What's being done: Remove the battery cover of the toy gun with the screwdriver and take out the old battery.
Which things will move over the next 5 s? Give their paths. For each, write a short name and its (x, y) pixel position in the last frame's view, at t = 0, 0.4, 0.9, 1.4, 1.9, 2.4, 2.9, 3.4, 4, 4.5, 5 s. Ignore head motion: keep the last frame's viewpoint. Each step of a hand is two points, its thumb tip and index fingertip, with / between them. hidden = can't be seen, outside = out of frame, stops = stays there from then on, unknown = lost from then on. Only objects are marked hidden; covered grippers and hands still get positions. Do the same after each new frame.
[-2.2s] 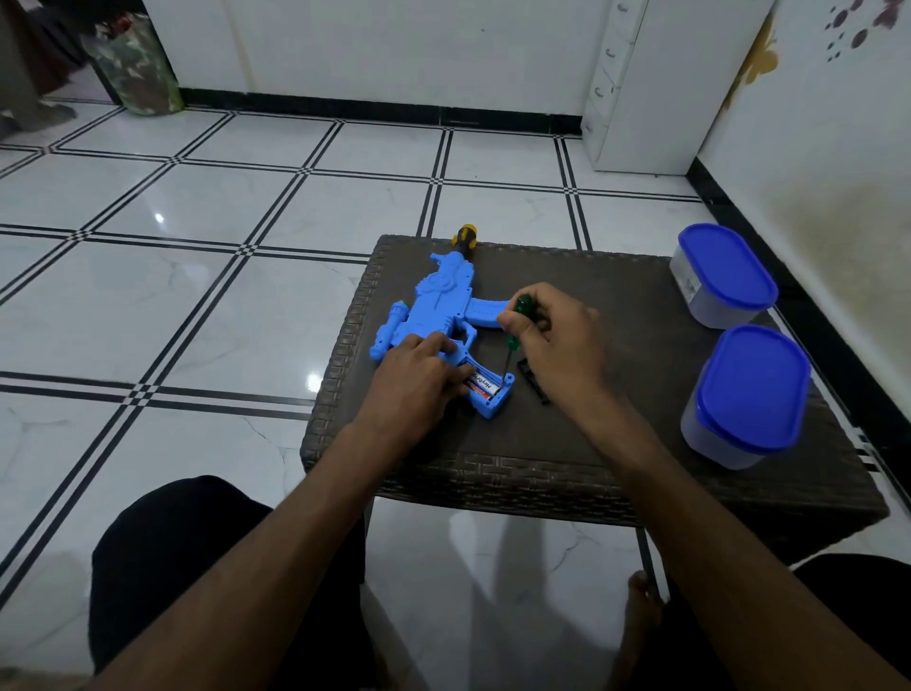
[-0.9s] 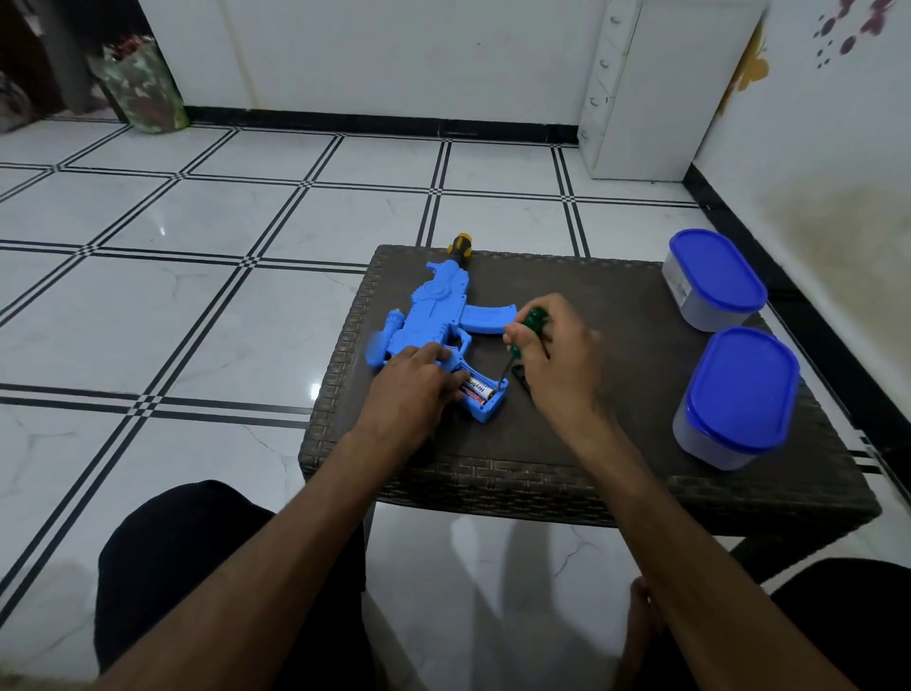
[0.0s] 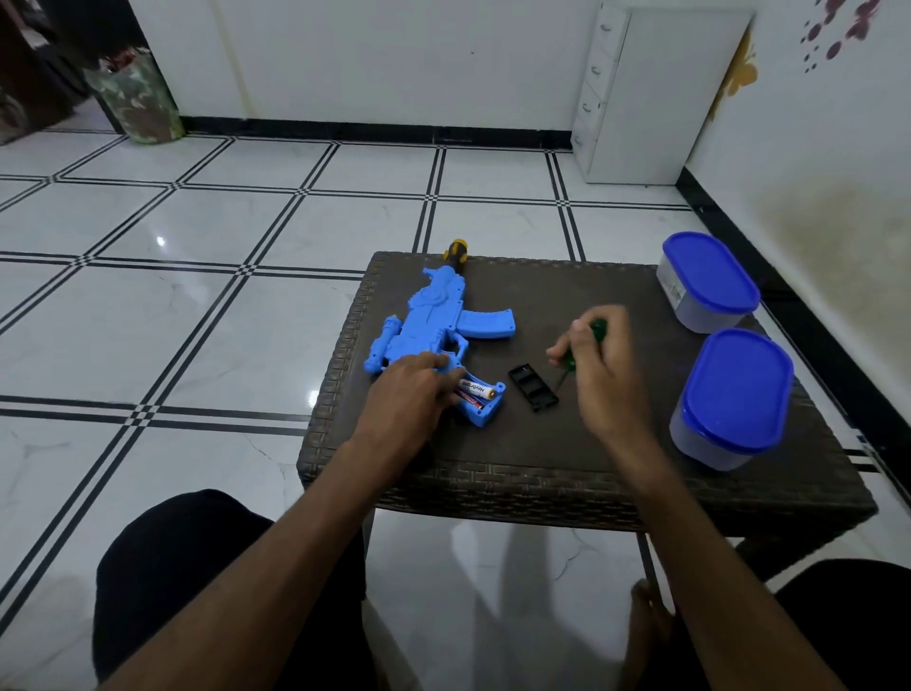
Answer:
green-handled screwdriver: (574, 356) (549, 353) (521, 348) (591, 356) (540, 346) (517, 355) (504, 361) (498, 365) (502, 370) (501, 360) (504, 362)
white battery: (477, 389) (477, 389) (487, 374) (561, 361) hidden hidden hidden hidden (559, 362) stops
right hand: (579, 320)/(573, 329) (491, 409)/(496, 375) (507, 368)/(517, 358) (581, 368)/(582, 361) (529, 323)/(532, 314) (506, 337)/(509, 329) (494, 345)/(498, 340) (488, 356)/(488, 348) (484, 371)/(492, 371) (496, 362)/(493, 356) (497, 363)/(497, 361)

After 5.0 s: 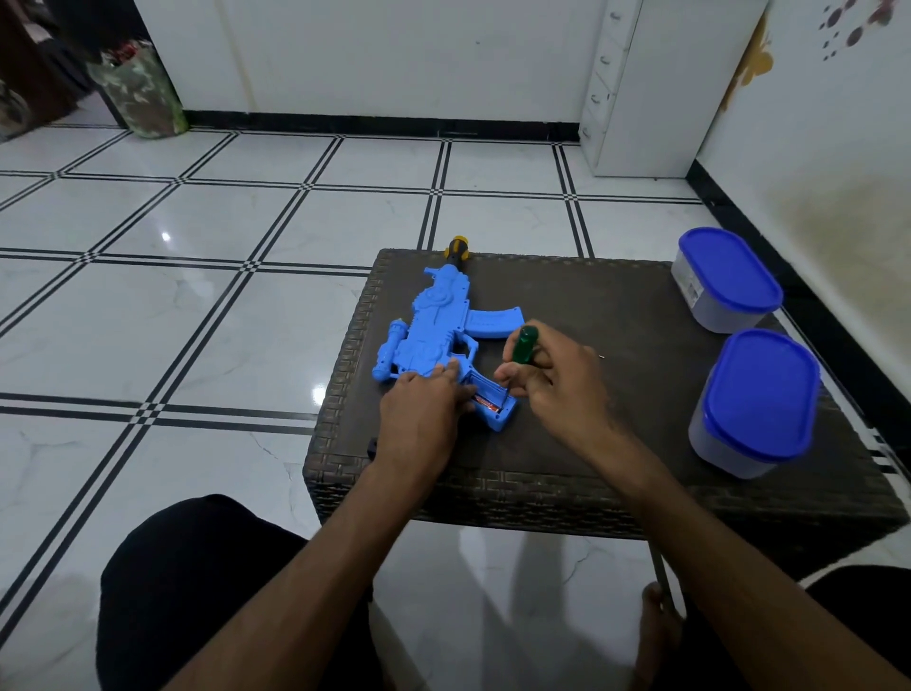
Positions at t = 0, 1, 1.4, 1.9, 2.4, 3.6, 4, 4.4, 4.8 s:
blue toy gun: (434, 331) (436, 331) (436, 331) (435, 330) (435, 330) (462, 287) (435, 316) (435, 336) (435, 336)
green-handled screwdriver: (517, 365) (543, 371) (505, 366) (507, 362) (614, 321) (514, 377) (527, 367) (505, 350) (511, 332)
red battery: (485, 403) (485, 403) (480, 399) (532, 369) (578, 342) (576, 353) stops
left hand: (470, 394)/(463, 358) (470, 397)/(466, 363) (469, 396)/(465, 369) (469, 392)/(463, 370) (469, 391)/(463, 354) (444, 373)/(430, 295) (437, 392)/(404, 325) (441, 401)/(408, 348) (462, 410)/(450, 391)
right hand: (509, 366)/(509, 364) (512, 386)/(528, 372) (498, 398)/(509, 379) (483, 380)/(503, 373) (596, 336)/(602, 331) (481, 417)/(509, 391) (492, 381)/(516, 379) (474, 375)/(502, 368) (514, 302)/(505, 318)

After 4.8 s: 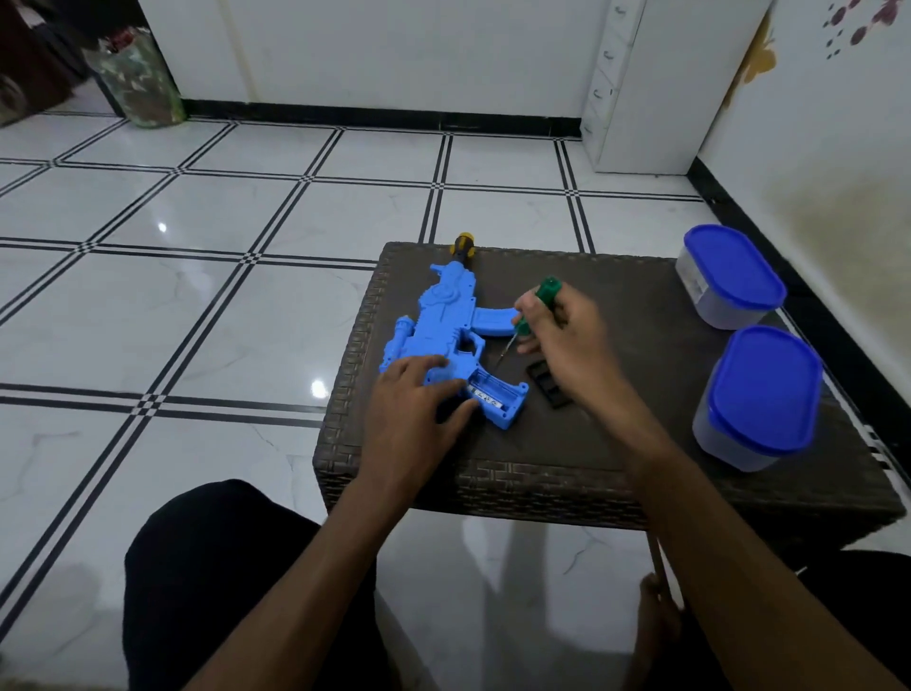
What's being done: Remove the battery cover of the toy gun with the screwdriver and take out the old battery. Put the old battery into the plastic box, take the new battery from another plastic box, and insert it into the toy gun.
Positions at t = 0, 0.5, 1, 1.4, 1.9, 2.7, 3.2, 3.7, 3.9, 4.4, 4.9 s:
green-handled screwdriver: (524, 325) (510, 353) (495, 320) (514, 331) (520, 358) (639, 336) (667, 318) (665, 386) stops
white battery: (488, 400) (488, 400) (488, 400) (488, 400) (491, 384) (616, 370) (625, 370) stops
clear plastic box: (715, 298) (715, 298) (715, 298) (715, 298) (715, 298) (715, 298) (715, 298) (715, 298) (724, 293) (707, 286) (684, 298)
blue oval lid: (735, 266) (735, 266) (735, 266) (735, 266) (735, 266) (735, 266) (735, 266) (735, 266) (726, 252) (690, 265) (688, 269)
left hand: (471, 402)/(459, 384) (479, 406)/(473, 392) (475, 403)/(474, 387) (468, 405)/(462, 384) (466, 406)/(480, 373) (466, 430)/(455, 374) (481, 415)/(463, 369) (556, 359)/(550, 329) (605, 305)/(610, 281) (688, 289)/(675, 220) (692, 301)/(649, 262)
right hand: (526, 296)/(516, 311) (508, 342)/(505, 343) (492, 290)/(490, 310) (524, 303)/(515, 314) (480, 395)/(504, 368) (609, 366)/(627, 347) (660, 322)/(671, 318) (674, 304)/(684, 297) (705, 270)/(764, 240) (747, 275)/(690, 235) (708, 265)/(751, 272)

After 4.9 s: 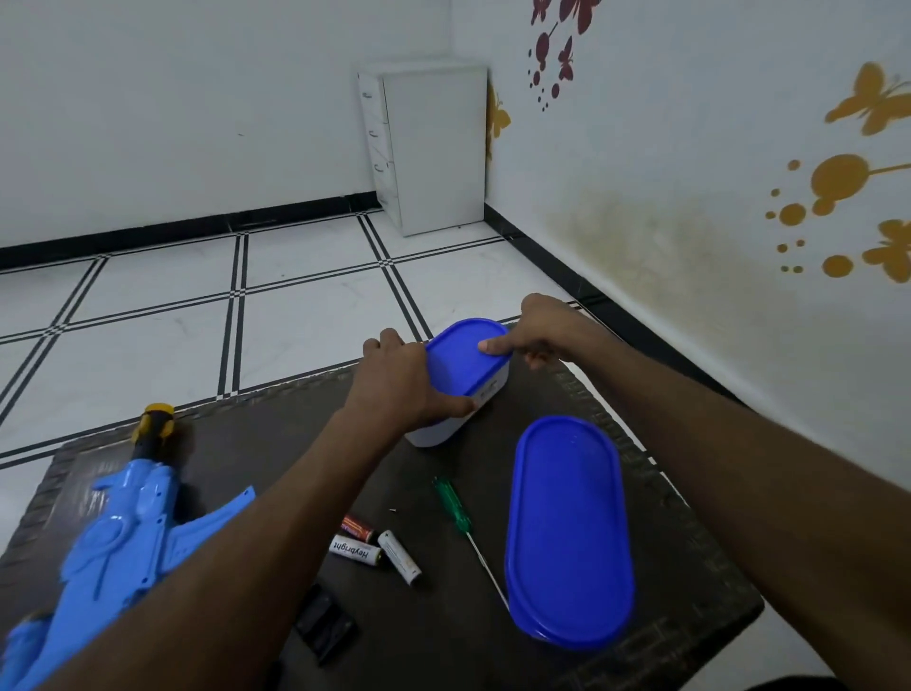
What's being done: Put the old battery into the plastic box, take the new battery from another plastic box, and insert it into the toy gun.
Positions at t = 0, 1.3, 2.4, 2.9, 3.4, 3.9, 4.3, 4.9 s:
white battery: (354, 550) (349, 553) hidden hidden hidden (427, 406) hidden hidden
red battery: (356, 529) (335, 526) (427, 367) hidden hidden hidden hidden hidden
white battery: (399, 556) (399, 556) (399, 556) (399, 556) (413, 543) (431, 370) hidden hidden
clear plastic box: (458, 406) (402, 429) (402, 429) (402, 429) (402, 429) (402, 429) (459, 406) (465, 406)
blue oval lid: (463, 356) (3, 579) (56, 554) (99, 544) (108, 549) (287, 435) (449, 361) (457, 361)
left hand: (473, 400)/(420, 361) outside/(48, 546) (5, 552)/(111, 535) (59, 532)/(146, 524) (107, 538)/(177, 561) (306, 442)/(277, 415) (467, 394)/(412, 351) (476, 391)/(422, 358)
right hand: (479, 348)/(522, 344) (321, 549)/(348, 502) (418, 390)/(425, 369) (393, 448)/(390, 442) (415, 527)/(401, 496) (441, 381)/(424, 370) (482, 321)/(478, 319) (506, 330)/(485, 313)

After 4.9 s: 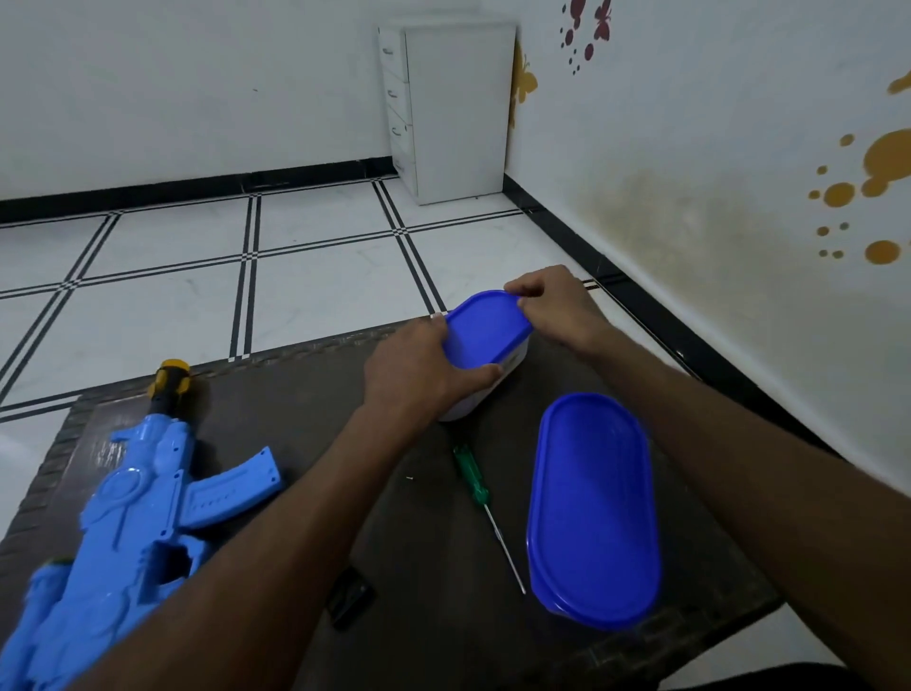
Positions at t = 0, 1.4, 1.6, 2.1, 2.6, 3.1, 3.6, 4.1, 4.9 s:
clear plastic box: (487, 379) (468, 392) (494, 383) (497, 382) (501, 390) stops
clear plastic box: (587, 563) (587, 563) (587, 563) (587, 563) (586, 559) (606, 551) (603, 504) (614, 551) (628, 513)
blue oval lid: (594, 509) (594, 509) (594, 509) (594, 509) (602, 503) (625, 510) (632, 469) (620, 495) (644, 475)
left hand: (499, 364)/(443, 328) (441, 358)/(429, 361) (471, 356)/(461, 365) (469, 357)/(462, 374) (562, 564)/(540, 569) (546, 554)/(528, 507) (488, 491)/(499, 473) (647, 527)/(579, 491) (707, 560)/(567, 434)
right hand: (531, 303)/(509, 285) (500, 322)/(512, 324) (497, 318)/(512, 323) (525, 326)/(540, 333) (618, 412)/(596, 391) (641, 475)/(580, 405) (564, 479)/(597, 402) (589, 439)/(625, 395) (607, 435)/(694, 412)

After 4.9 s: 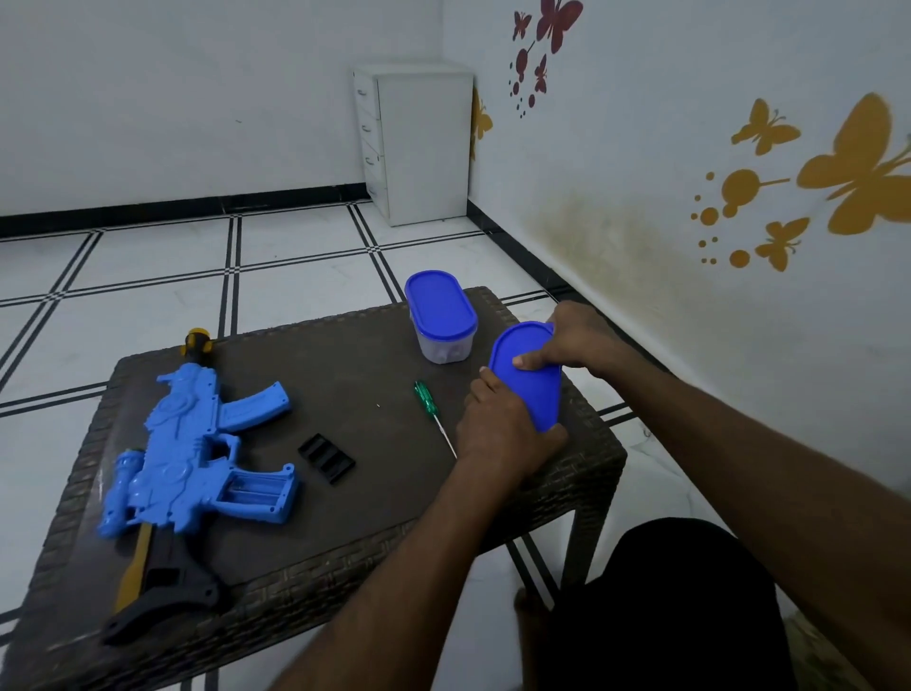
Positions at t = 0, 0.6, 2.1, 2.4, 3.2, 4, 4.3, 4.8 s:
clear plastic box: (525, 413) (533, 407) (509, 401) stops
blue oval lid: (525, 376) (524, 378) (503, 445) stops
black and white battery: hidden hidden (495, 431) (495, 431) (495, 431) (486, 423) (482, 404) (341, 391)
left hand: (565, 428)/(485, 363) (547, 420)/(509, 354) (454, 350)/(503, 395) (446, 358)/(477, 397) (410, 366)/(448, 399) (392, 376)/(441, 407) (364, 375)/(416, 400) (232, 446)/(238, 427)
right hand: (512, 364)/(561, 343) (582, 322)/(566, 350) (550, 372)/(545, 384) (543, 372)/(536, 383) (513, 440)/(492, 414) (489, 434)/(488, 411) (489, 416)/(492, 392) (380, 390)/(353, 369)

